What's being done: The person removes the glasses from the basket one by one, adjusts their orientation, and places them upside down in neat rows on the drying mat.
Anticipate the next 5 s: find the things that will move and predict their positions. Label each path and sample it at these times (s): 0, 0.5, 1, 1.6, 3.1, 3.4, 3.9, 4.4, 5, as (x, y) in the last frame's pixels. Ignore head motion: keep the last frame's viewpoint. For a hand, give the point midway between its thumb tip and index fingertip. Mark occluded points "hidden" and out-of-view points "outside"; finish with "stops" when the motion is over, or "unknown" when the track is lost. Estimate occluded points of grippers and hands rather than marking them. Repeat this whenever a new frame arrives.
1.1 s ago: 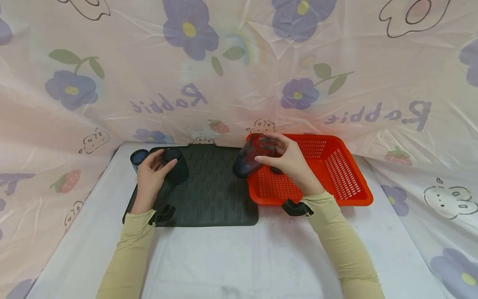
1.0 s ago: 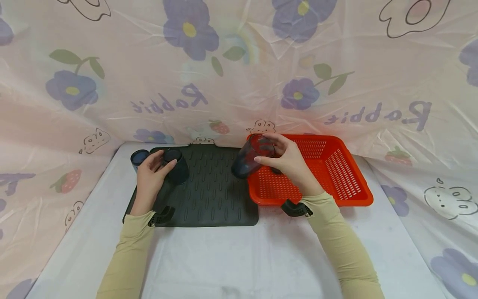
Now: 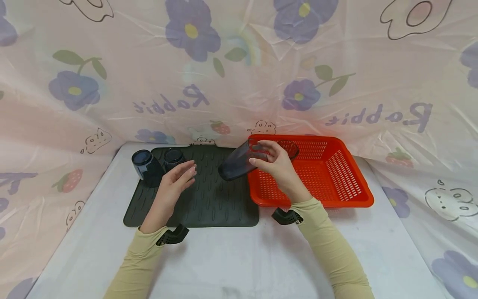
dark translucent drinking glass: (240, 161) (234, 163) (232, 165) (224, 165) (204, 164) (202, 165) stops
left hand: (195, 166) (210, 168) (222, 173) (209, 159) (191, 155) (192, 155) (197, 157) (200, 160) (204, 159)
right hand: (256, 150) (253, 152) (252, 156) (245, 169) (289, 159) (298, 157) (303, 157) (305, 158) (308, 155)

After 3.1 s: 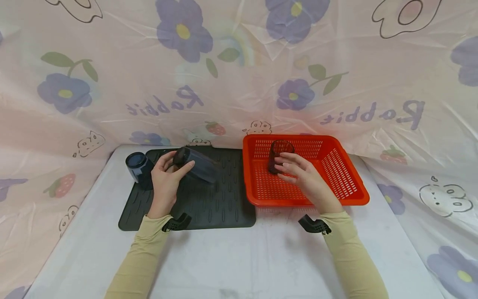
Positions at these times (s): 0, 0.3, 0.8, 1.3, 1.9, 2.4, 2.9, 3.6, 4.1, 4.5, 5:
left hand: (186, 157) (187, 157) (192, 159) (195, 161) stops
right hand: (284, 159) (293, 157) (298, 157) (300, 157) (303, 155) (306, 147) (303, 138) (295, 134) (291, 132) (284, 139) (281, 149)

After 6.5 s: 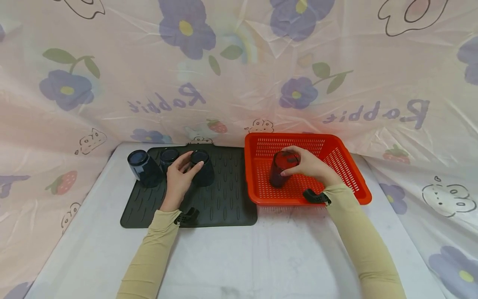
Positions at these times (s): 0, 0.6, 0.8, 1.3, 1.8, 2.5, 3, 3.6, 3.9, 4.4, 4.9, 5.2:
dark translucent drinking glass: (284, 169) (283, 172) (283, 173) (283, 172) (282, 166) (280, 159) (270, 154) (256, 154) (252, 154) (247, 157) (241, 160) (240, 160)
right hand: (283, 163) (283, 166) (283, 166) (284, 164) (288, 157) (293, 147) (290, 141) (277, 142) (274, 143) (268, 146) (262, 149) (262, 150)

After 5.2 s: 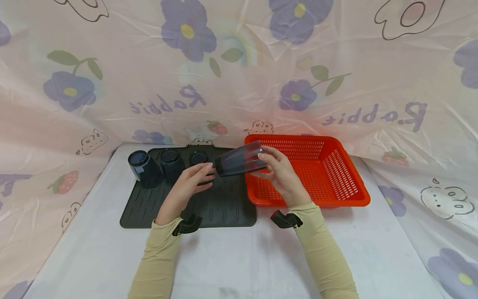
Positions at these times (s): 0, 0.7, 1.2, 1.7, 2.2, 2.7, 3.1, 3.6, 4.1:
dark translucent drinking glass: (240, 160) (240, 161) (240, 161) (236, 161) (223, 157) (213, 157) (214, 158) (219, 160) (225, 167)
left hand: (213, 165) (228, 167) (228, 166) (221, 155) (207, 148) (202, 149) (204, 150) (214, 153) (223, 158)
right hand: (261, 151) (262, 152) (263, 153) (257, 161) (260, 168) (280, 164) (286, 164) (291, 162) (293, 164)

